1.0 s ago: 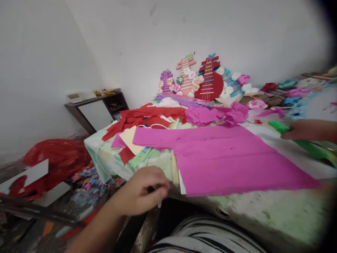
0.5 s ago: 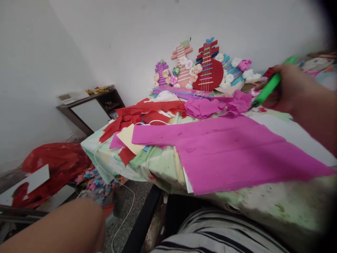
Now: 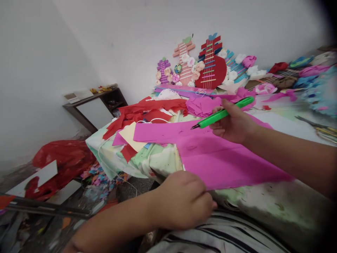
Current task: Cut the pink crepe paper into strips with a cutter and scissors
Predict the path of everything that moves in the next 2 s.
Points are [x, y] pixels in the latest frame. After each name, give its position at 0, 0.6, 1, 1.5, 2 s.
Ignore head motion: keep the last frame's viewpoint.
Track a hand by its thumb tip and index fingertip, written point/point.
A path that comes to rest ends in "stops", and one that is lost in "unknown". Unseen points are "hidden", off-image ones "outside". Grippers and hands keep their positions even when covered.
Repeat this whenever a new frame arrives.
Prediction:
green utility knife: [223, 113] [199, 125] [204, 117] stops
right hand: [221, 102]/[218, 112] [198, 115]/[192, 125] [209, 103]/[194, 115] [197, 116]/[194, 120] [186, 125]/[189, 125]

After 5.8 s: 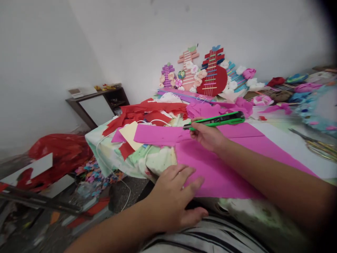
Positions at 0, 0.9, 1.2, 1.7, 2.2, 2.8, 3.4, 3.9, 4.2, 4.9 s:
green utility knife: [215, 122] [202, 131] [199, 132] [199, 134] [198, 136] [199, 136] [199, 135] [200, 134] stops
left hand: [205, 216]/[200, 177] [195, 200]/[196, 182] [194, 200]/[196, 183] [194, 201]/[192, 176] [189, 204]/[189, 173] [192, 197]/[190, 170] [193, 199]/[189, 172] stops
right hand: [191, 125]/[193, 123] [181, 146]/[181, 141] [179, 146]/[179, 143] [179, 149]/[178, 148] [179, 151]/[179, 151] [179, 151]/[179, 151] [180, 150]/[179, 150] [182, 151]/[182, 151] [183, 150]/[184, 150] [185, 151]/[185, 150]

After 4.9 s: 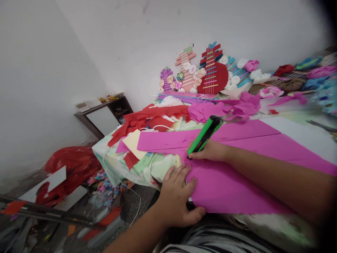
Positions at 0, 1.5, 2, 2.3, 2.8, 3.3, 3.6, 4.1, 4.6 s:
right hand: [190, 157]/[190, 156] [190, 156]/[193, 156] [191, 157]/[194, 156] [193, 155]/[194, 156] [193, 156]/[195, 156] [193, 153]/[194, 154] stops

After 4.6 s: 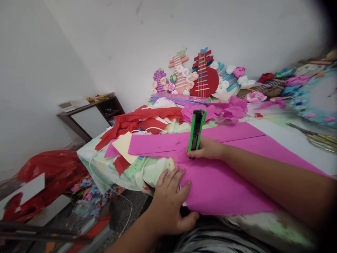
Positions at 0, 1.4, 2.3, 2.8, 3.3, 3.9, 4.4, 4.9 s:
green utility knife: [196, 132] [194, 131] [192, 133] [192, 130] [193, 130] [195, 127] [218, 124] [231, 130]
left hand: [197, 213]/[192, 185] [196, 212]/[192, 185] [196, 213]/[192, 185] [196, 213]/[192, 185] [196, 213]/[192, 185] [195, 212]/[192, 185] [193, 214]/[191, 187] [206, 165]/[198, 152]
right hand: [188, 154]/[190, 157] [191, 156]/[195, 157] [194, 155]/[197, 156] [194, 153]/[198, 155] [194, 152]/[198, 154] [191, 147]/[194, 147] [204, 139]/[208, 138] [205, 139]/[206, 140]

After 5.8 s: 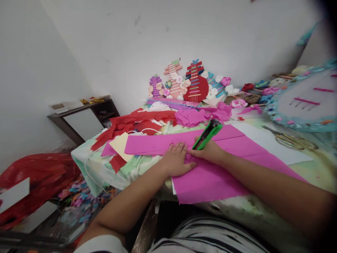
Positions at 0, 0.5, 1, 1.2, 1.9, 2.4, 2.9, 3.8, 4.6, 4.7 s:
green utility knife: [206, 136] [207, 136] [211, 134] [208, 135] [210, 135] [205, 137] [204, 138] [204, 141] [213, 127] [214, 126]
right hand: [190, 151]/[198, 149] [190, 152]/[199, 150] [191, 150]/[200, 148] [191, 153]/[200, 150] [191, 152]/[200, 149] [190, 156]/[199, 153] [191, 159]/[199, 155] [194, 165]/[201, 160] [194, 149]/[203, 150] [194, 148]/[203, 152]

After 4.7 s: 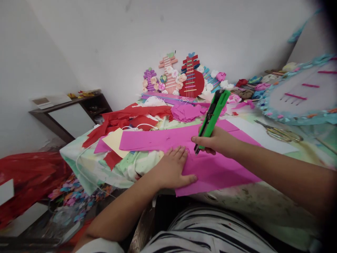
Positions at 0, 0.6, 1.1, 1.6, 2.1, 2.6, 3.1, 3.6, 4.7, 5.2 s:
green utility knife: [212, 120] [199, 134] [204, 133] [202, 134] [204, 136] [205, 137] [209, 137] [206, 137] stops
right hand: [191, 142]/[200, 146] [189, 152]/[193, 153] [190, 153]/[197, 154] [190, 154]/[198, 155] [192, 155]/[199, 155] [190, 156]/[199, 156] [192, 157]/[201, 155] [191, 159]/[199, 158] [192, 163]/[201, 158] [191, 160]/[200, 157]

